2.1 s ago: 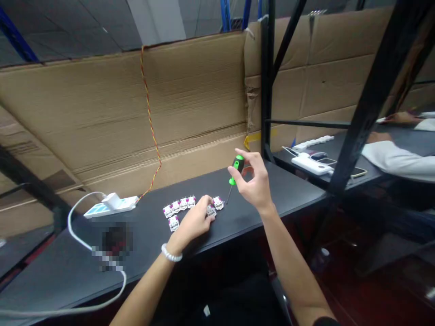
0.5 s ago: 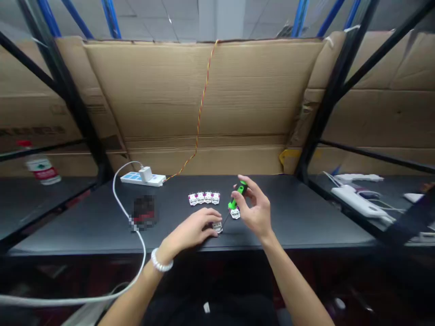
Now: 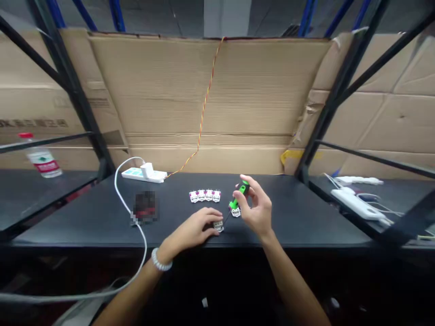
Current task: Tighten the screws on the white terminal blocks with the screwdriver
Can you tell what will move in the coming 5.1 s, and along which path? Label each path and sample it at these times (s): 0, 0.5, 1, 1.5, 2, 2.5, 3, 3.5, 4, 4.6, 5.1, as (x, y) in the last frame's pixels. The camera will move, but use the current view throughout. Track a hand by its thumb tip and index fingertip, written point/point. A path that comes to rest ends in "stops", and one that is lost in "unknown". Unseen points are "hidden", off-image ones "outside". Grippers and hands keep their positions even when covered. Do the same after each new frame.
right hand: (235, 193)/(239, 177) (237, 193)/(241, 178) (237, 193)/(241, 178) (228, 198)/(226, 184) (235, 189)/(228, 179) (233, 185)/(229, 174) stops

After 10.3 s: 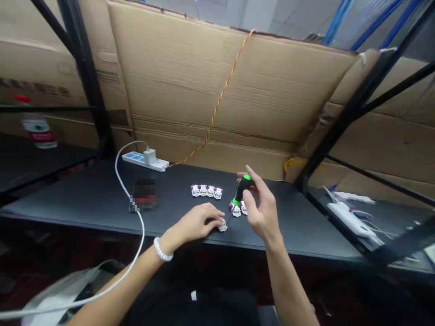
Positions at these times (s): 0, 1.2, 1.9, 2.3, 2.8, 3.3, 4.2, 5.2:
green and black screwdriver: (240, 192) (239, 193) (264, 196) (269, 196) (276, 195) (283, 195) (282, 193) (244, 198)
white and purple terminal block: (222, 225) (217, 226) (218, 228) (215, 227) (212, 225) (209, 224) (208, 222) (217, 226)
left hand: (223, 222)/(225, 225) (220, 221)/(224, 226) (218, 224)/(221, 231) (213, 223)/(219, 230) (211, 222)/(215, 229) (221, 216)/(216, 223) (227, 199)/(221, 206) (217, 230)/(224, 225)
right hand: (243, 189)/(243, 165) (243, 189)/(244, 167) (268, 193)/(273, 171) (273, 192)/(279, 170) (280, 191)/(286, 169) (286, 191)/(290, 169) (284, 189)/(289, 170) (242, 196)/(250, 181)

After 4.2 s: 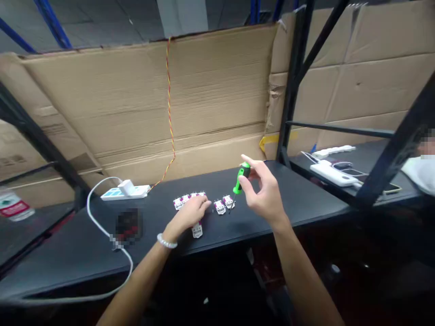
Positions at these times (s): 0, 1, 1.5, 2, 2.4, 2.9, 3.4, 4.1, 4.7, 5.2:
green and black screwdriver: (240, 181) (208, 199) (201, 205) (202, 204) (195, 203) (188, 204) (192, 207) (191, 205) (191, 202) (194, 203)
white and purple terminal block: (197, 231) (207, 232) stops
left hand: (209, 202)/(207, 210) (204, 236)/(210, 229) (204, 232)/(209, 231) (205, 232)/(211, 230) stops
right hand: (241, 177)/(239, 157) (205, 198)/(209, 180) (202, 206)/(198, 184) (203, 199)/(201, 186) (197, 195)/(189, 183) (198, 199)/(181, 182) (191, 202)/(187, 190) (189, 198)/(185, 186) (196, 194)/(184, 180) (191, 198)/(189, 185)

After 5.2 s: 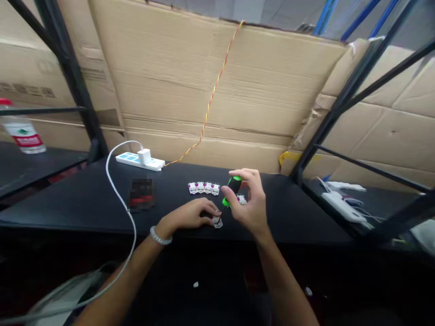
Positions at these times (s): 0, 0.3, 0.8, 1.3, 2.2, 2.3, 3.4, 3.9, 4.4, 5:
green and black screwdriver: (230, 193) (230, 193) (228, 191) (231, 194) (228, 189) (228, 190) (228, 191) (227, 192) (231, 191) (251, 188)
left hand: (216, 225)/(220, 221) (216, 225)/(221, 221) (215, 226)/(221, 221) (216, 226)/(221, 222) (216, 225)/(220, 222) (216, 226)/(221, 222) (216, 226)/(220, 222) (216, 226)/(219, 223) (216, 226)/(220, 222) (213, 215)/(226, 215)
right hand: (228, 187)/(229, 174) (229, 185)/(228, 172) (237, 184)/(226, 167) (231, 185)/(228, 171) (231, 186)/(226, 166) (234, 186)/(226, 166) (230, 188)/(226, 166) (225, 188)/(226, 167) (229, 186)/(229, 165) (245, 179)/(257, 175)

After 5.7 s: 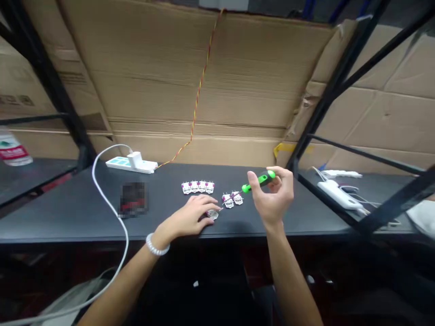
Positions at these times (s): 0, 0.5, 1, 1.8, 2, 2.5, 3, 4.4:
green and black screwdriver: (256, 183) (256, 181) (262, 180) (265, 180) (265, 180) (266, 180) (265, 180) (282, 179)
white and purple terminal block: (213, 214) (212, 216) (213, 211) (214, 205) (215, 205) (217, 207) (218, 205) (226, 197)
left hand: (213, 219)/(221, 212) (213, 215)/(222, 217) (207, 217)/(227, 216) (213, 207)/(225, 203) (214, 209)/(227, 202) (218, 211)/(228, 202) (220, 209)/(229, 199) (203, 194)/(212, 190)
right hand: (249, 173)/(265, 171) (250, 172)/(263, 169) (257, 171)/(270, 168) (259, 169)/(271, 167) (260, 169)/(271, 167) (260, 169)/(271, 166) (259, 169)/(270, 167) (279, 168)/(290, 161)

